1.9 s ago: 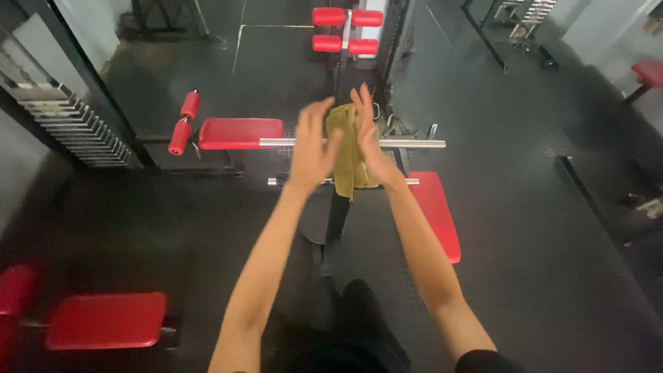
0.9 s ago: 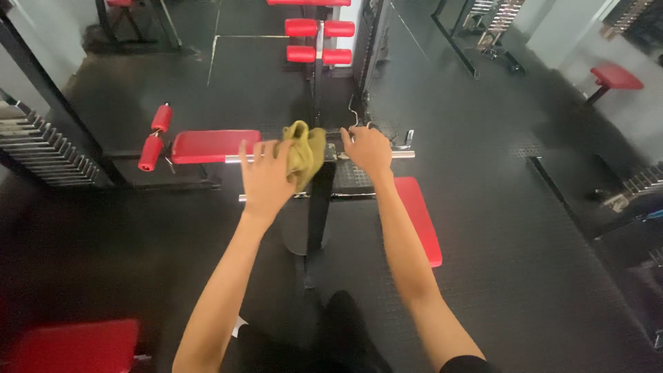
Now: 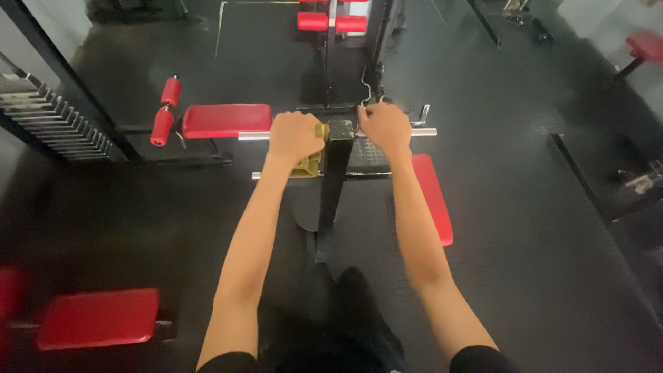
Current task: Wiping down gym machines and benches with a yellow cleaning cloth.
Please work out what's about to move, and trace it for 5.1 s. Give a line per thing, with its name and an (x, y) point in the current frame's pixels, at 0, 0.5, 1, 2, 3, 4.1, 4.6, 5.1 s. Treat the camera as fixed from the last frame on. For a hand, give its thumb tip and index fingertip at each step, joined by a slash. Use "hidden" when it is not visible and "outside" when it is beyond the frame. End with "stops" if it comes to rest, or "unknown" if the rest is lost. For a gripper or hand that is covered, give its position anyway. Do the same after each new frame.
yellow cleaning cloth: (309, 159) (304, 157) (315, 128) (257, 161) (228, 124) (263, 145) (278, 171) (327, 233)
left hand: (312, 140)/(308, 139) (314, 135)/(303, 137) (309, 155)/(313, 123) (268, 143)/(241, 137) (237, 135)/(212, 107) (256, 148)/(241, 127) (272, 166)/(272, 166) (322, 231)/(316, 219)
right hand: (365, 110)/(368, 115) (361, 109)/(365, 112) (362, 109)/(367, 113) (363, 108)/(368, 113) (368, 105)/(371, 110) (366, 106)/(370, 110) (368, 101)/(370, 109) (315, 248)/(337, 212)

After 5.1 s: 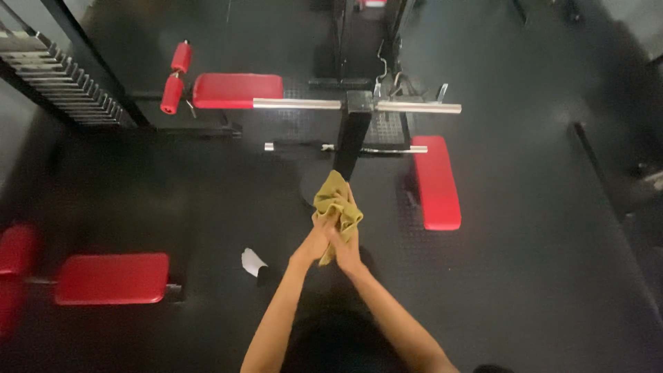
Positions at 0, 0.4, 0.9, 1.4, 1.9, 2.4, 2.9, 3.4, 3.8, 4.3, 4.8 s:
yellow cleaning cloth: (337, 210) (379, 212) (372, 180) (373, 174) (371, 173) (376, 173) stops
black foam pad: (297, 148) (297, 148) (300, 150) (234, 119) (241, 103) (297, 100) (296, 106) (278, 100) (286, 98) (273, 85) (288, 92)
black foam pad: hidden hidden (300, 148) (236, 116) (243, 99) (300, 96) (300, 102) (283, 96) (289, 92) (279, 77) (293, 87)
left hand: (332, 209)/(326, 196) (330, 174)/(320, 145) (306, 162)/(305, 135) (244, 131)/(224, 111) (248, 113)/(229, 90) (310, 110)/(315, 75) (298, 120)/(304, 86) (281, 115)/(284, 81) (298, 114)/(291, 82) (275, 95)/(282, 56) (276, 106)/(294, 69)
right hand: (325, 223)/(350, 189) (391, 208)/(398, 207) (388, 155)/(398, 147) (390, 154)/(390, 146) (394, 151)/(377, 151) (389, 153)/(376, 157) stops

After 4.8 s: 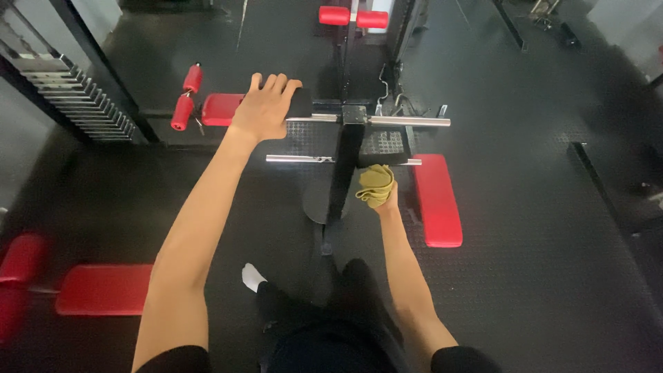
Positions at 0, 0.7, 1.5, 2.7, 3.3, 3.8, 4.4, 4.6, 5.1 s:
yellow cleaning cloth: (375, 185) (373, 185) (374, 185) (467, 162) (430, 124) (408, 154) (357, 184) (341, 179) (309, 170)
black foam pad: (289, 106) (284, 108) (289, 108) (294, 113) (291, 114) (291, 115) (340, 128) (332, 131) (300, 119)
black foam pad: (293, 100) (288, 104) (293, 102) (297, 111) (295, 111) (295, 113) (343, 119) (335, 123) (304, 108)
narrow black foam pad: (382, 160) (382, 161) (382, 160) (487, 151) (412, 118) (421, 121) (416, 124) stops
left hand: (277, 119)/(295, 84) (300, 124)/(300, 95) (286, 120)/(302, 74) (293, 127)/(299, 100) (290, 123)/(296, 99) (288, 128)/(296, 100) (358, 147)/(346, 110) (340, 147)/(334, 108) (311, 131)/(298, 97)
right hand: (387, 166)/(376, 168) (386, 167)/(375, 169) (387, 170)/(374, 166) (488, 147)/(497, 147) (420, 132)/(413, 113) (415, 141)/(416, 112) (344, 171)/(354, 141) (334, 152)/(341, 142) (308, 137)/(315, 140)

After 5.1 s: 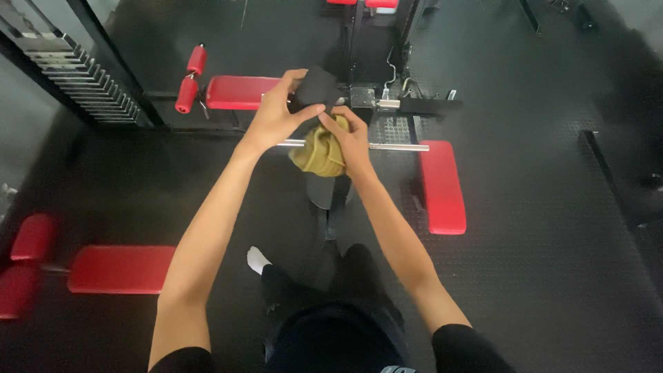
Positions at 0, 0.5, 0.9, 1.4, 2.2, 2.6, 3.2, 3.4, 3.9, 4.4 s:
yellow cleaning cloth: (320, 150) (285, 142) (290, 145) (286, 141) (293, 141) (296, 139) (318, 174) (347, 170) (384, 157) (391, 153)
black foam pad: (312, 97) (292, 100) (297, 109) (303, 103) (307, 103) (305, 102) (299, 99) stops
black foam pad: (316, 86) (295, 81) (300, 82) (303, 76) (308, 88) (307, 86) (347, 66) (380, 85) (407, 104) (421, 100)
left hand: (322, 111)/(310, 74) (304, 102)/(291, 60) (308, 94)/(287, 53) (304, 81)/(311, 59) (311, 92)/(300, 91) (308, 86)/(301, 84) (360, 76)/(358, 58) (391, 95)/(385, 80) (416, 84)/(410, 91) (419, 99)/(416, 99)
right hand: (319, 116)/(326, 119) (299, 113)/(295, 107) (296, 117)/(299, 112) (298, 112)/(302, 119) (309, 114)/(307, 119) (312, 111)/(308, 109) (312, 147)/(313, 135) (355, 140)/(359, 127) (408, 124)/(401, 129) (410, 122)/(407, 133)

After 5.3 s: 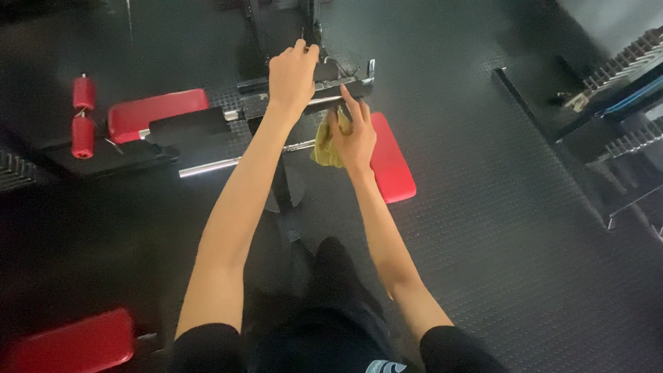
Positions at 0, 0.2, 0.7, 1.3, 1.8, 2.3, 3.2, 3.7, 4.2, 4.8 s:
yellow cleaning cloth: (328, 143) (330, 141) (336, 160) (328, 133) (312, 138) (307, 154) (304, 154) (306, 156) (304, 137) (308, 158)
black foam pad: (322, 73) (333, 73) (344, 96) (332, 94) stops
left hand: (302, 73)/(309, 57) (315, 75)/(320, 57) (356, 117)/(341, 71) (264, 168)/(267, 168) (238, 137)/(235, 151) (228, 136)/(229, 153) (223, 136)/(226, 153) (223, 136)/(226, 156) (222, 137)/(226, 157) (225, 141)/(227, 158)
right hand: (332, 115)/(344, 87) (334, 115)/(344, 87) (348, 131)/(365, 107) (317, 131)/(325, 116) (292, 160)/(284, 133) (286, 133)/(308, 144) (284, 134)/(306, 149) (283, 136)/(306, 146) (284, 138)/(289, 138) (284, 135)/(308, 146)

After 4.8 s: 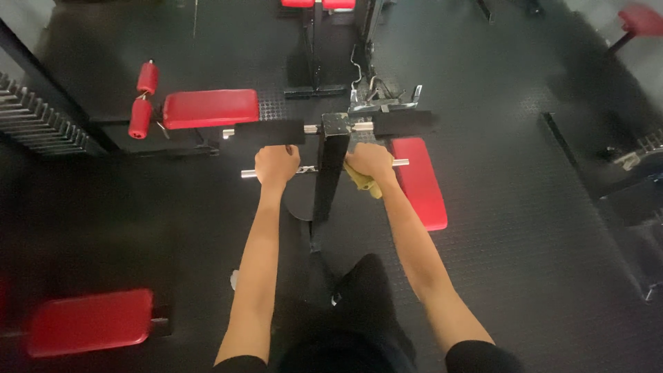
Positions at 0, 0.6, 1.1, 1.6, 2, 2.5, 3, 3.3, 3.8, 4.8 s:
yellow cleaning cloth: (364, 178) (386, 169) (395, 164) (349, 212) (286, 185) (283, 170) (282, 176) (283, 176) (254, 190) (263, 180)
left hand: (288, 148)/(286, 165) (284, 145)/(283, 162) (292, 149)/(294, 149) (343, 238)/(350, 207) (294, 202)/(279, 166) (315, 178)/(313, 151) (314, 175)/(309, 163) (303, 183)/(305, 159) (271, 185)/(259, 175) (250, 161)/(244, 167)
right hand: (344, 152)/(365, 166) (385, 151)/(394, 161) (405, 146)/(403, 151) (364, 189)/(354, 192) (339, 168)/(335, 167) (323, 135)/(348, 123) (323, 139)/(346, 123) (321, 138)/(342, 126) stops

